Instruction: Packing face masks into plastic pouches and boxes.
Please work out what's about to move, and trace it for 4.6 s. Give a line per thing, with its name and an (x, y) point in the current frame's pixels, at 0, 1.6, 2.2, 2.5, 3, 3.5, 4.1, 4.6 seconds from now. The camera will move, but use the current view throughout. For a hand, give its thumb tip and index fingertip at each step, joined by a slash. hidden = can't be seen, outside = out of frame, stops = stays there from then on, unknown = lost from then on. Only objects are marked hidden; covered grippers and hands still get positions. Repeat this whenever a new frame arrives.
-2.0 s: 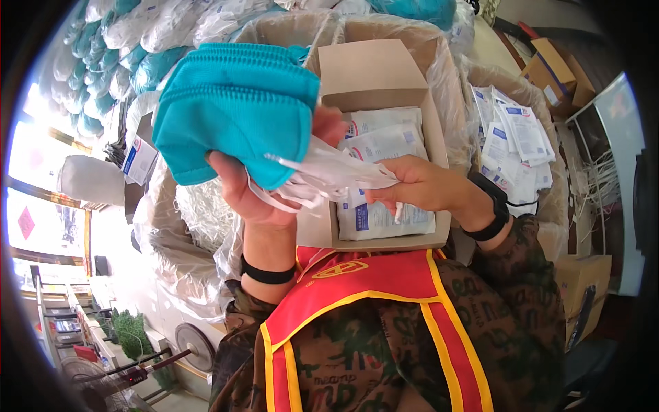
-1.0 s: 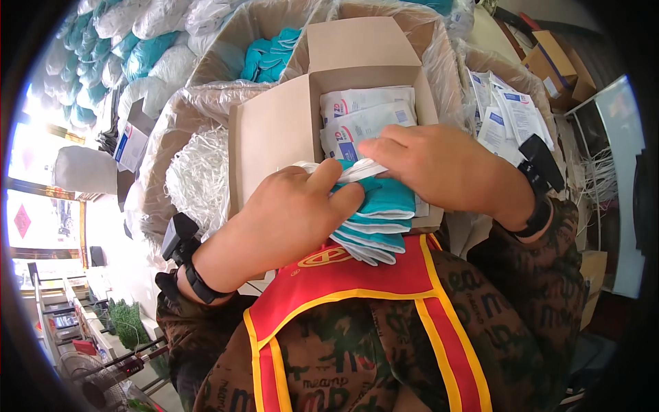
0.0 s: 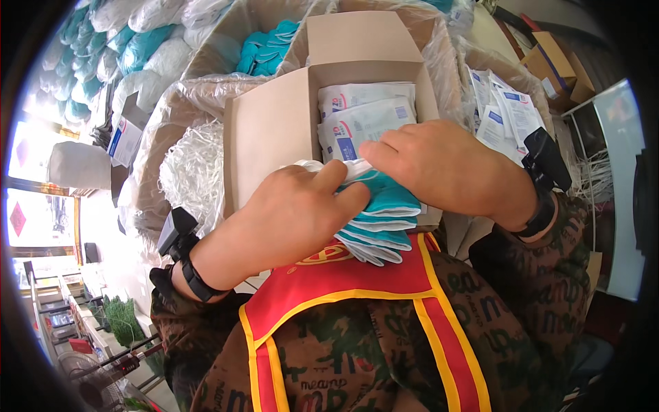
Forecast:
stack of teal face masks: (377, 214) (243, 181) (168, 178) (258, 188) (317, 227) (332, 230) (327, 226) (266, 197)
left hand: (326, 214)/(344, 196) (221, 196)/(227, 165) (157, 186)/(159, 165) (237, 196)/(250, 160) (293, 228)/(326, 216) (302, 224)/(337, 214) (295, 225)/(313, 193) (240, 207)/(244, 178)
right hand: (395, 169)/(389, 159) (496, 212)/(499, 209) (526, 198)/(524, 203) (484, 157)/(477, 171) (348, 183)/(341, 172) (349, 188)/(351, 196) (385, 210)/(397, 205) (491, 242)/(497, 238)

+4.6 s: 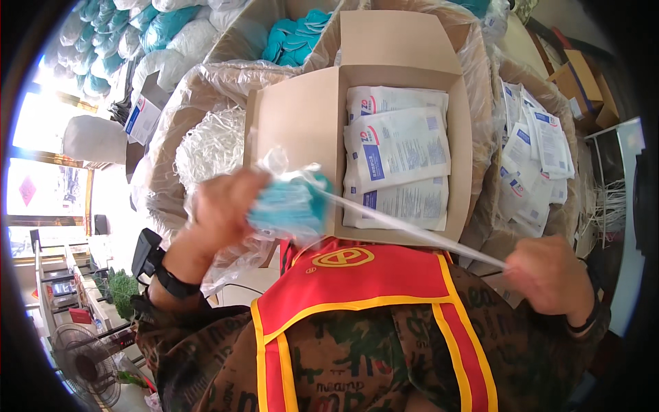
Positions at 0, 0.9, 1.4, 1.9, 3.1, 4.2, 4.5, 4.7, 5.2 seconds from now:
stack of teal face masks: (288, 204) (341, 226) (329, 225) (167, 124) (186, 88) (329, 237) (296, 222) (368, 256) (374, 253)
left hand: (259, 206)/(266, 178) (310, 225)/(346, 212) (299, 218)/(311, 181) (155, 153)/(160, 123) (180, 122)/(225, 65) (294, 230)/(308, 189) (268, 217)/(269, 188) (318, 228)/(332, 212) (328, 226)/(341, 213)
right hand: (505, 276)/(513, 273) (403, 160)/(396, 171) (417, 222)/(424, 217) (530, 193)/(519, 205) (346, 219)/(331, 231) (434, 242)/(440, 253) (471, 269)/(475, 277) (428, 251)/(433, 265) (411, 250)/(403, 257)

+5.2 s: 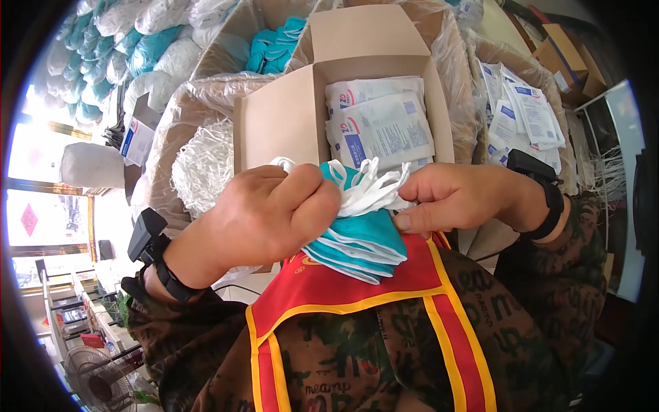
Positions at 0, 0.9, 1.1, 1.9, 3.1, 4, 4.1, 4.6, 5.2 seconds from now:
stack of teal face masks: (358, 232) (197, 148) (264, 166) (335, 237) (204, 83) (190, 58) (185, 61) (102, 102) (234, 58)
left hand: (312, 211)/(320, 194) (195, 161)/(184, 140) (246, 171)/(227, 145) (294, 223)/(319, 206) (166, 110)/(194, 74) (164, 59)/(217, 15) (162, 63)/(211, 17) (107, 105)/(127, 62) (162, 84)/(224, 33)
right hand: (394, 224)/(390, 235) (508, 196)/(511, 215) (455, 184)/(458, 208) (371, 196)/(363, 185) (380, 95)/(368, 130) (316, 210)/(320, 236) (319, 209)/(322, 239) (371, 193)/(378, 217) (355, 193)/(344, 230)

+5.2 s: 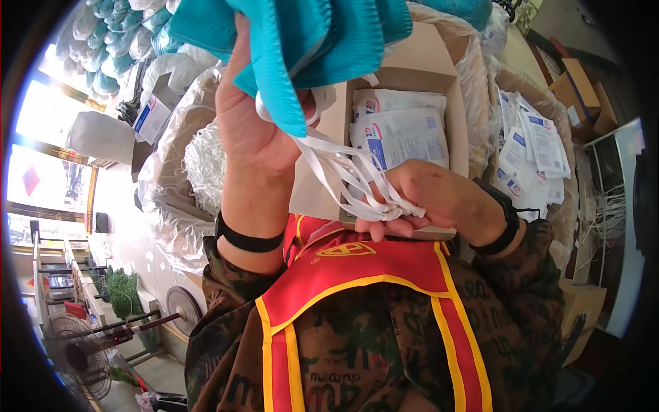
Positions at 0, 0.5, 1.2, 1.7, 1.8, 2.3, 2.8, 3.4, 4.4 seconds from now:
stack of teal face masks: (299, 43) (302, 39) (299, 34) (284, 34) (287, 36) (342, 148) (306, 183) (249, 118) (352, 145)
left hand: (222, 51)/(288, 20) (230, 45)/(295, 21) (256, 37)/(325, 19) (248, 39)/(307, 18) (248, 40)/(307, 19) (283, 162)/(305, 114) (276, 184)/(278, 153) (239, 125)/(236, 109) (337, 161)/(332, 134)
right hand: (386, 186)/(368, 222) (384, 217)/(380, 232) (358, 164)/(333, 150) (354, 196)/(331, 202) (349, 193)/(335, 205) (412, 176)/(414, 199) (455, 233)/(459, 246) (556, 243)/(548, 251) (520, 257)/(512, 259)

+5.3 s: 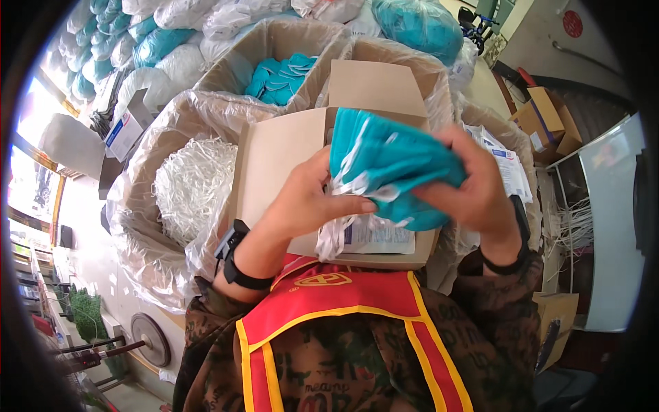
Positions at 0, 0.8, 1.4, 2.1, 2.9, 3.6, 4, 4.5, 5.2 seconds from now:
stack of teal face masks: (393, 170) (392, 174) (353, 175) (354, 283) (326, 126) (346, 284) (206, 197) (322, 122) (352, 203)
bunch of white elastic straps: hidden hidden (406, 198) (462, 340) (354, 222) (454, 346) (531, 262) (396, 177) (383, 197)
left hand: (366, 204)/(369, 163) (359, 185)/(389, 175) (331, 194)/(336, 169) (306, 318)/(307, 312) (300, 174)/(309, 154) (302, 320)/(300, 315) (214, 252)/(211, 238) (293, 163)/(298, 156) (347, 232)/(344, 207)
right hand: (420, 189)/(419, 153) (407, 140)/(378, 125) (404, 221)/(399, 218) (468, 359)/(464, 367) (352, 230)/(344, 223) (459, 379)/(460, 354) (519, 286)/(503, 272) (396, 167)/(375, 159) (398, 212)/(396, 205)

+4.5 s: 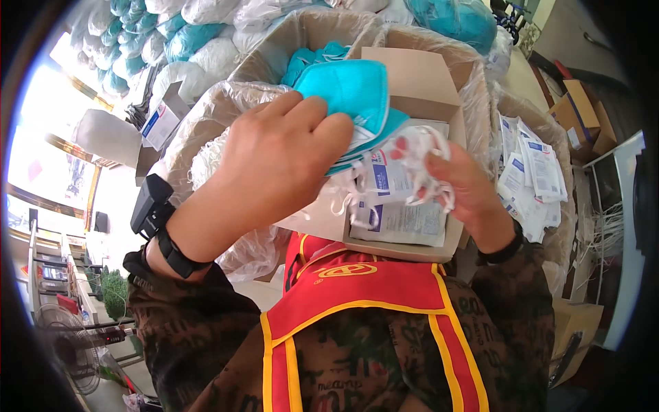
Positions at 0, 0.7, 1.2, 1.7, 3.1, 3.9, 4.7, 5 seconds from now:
stack of teal face masks: (345, 108) (378, 190) (235, 175) (381, 151) (370, 141) (405, 211) (297, 150) (350, 117)
bunch of white elastic straps: (424, 165) (409, 185) (493, 280) (433, 159) (414, 207) (444, 195) (487, 201) (424, 164)
left hand: (318, 149)/(321, 141) (374, 219)/(371, 194) (240, 206)/(237, 195) (379, 165)/(365, 140) (329, 158)/(349, 145) (368, 227)/(386, 211) (278, 177)/(278, 162) (325, 151)/(335, 146)
right hand: (423, 154)/(404, 146) (424, 201)/(422, 193) (483, 295)/(487, 279) (413, 168)/(403, 136) (415, 215)/(402, 198) (435, 217)/(442, 199) (486, 192)/(479, 183) (438, 147)/(416, 140)

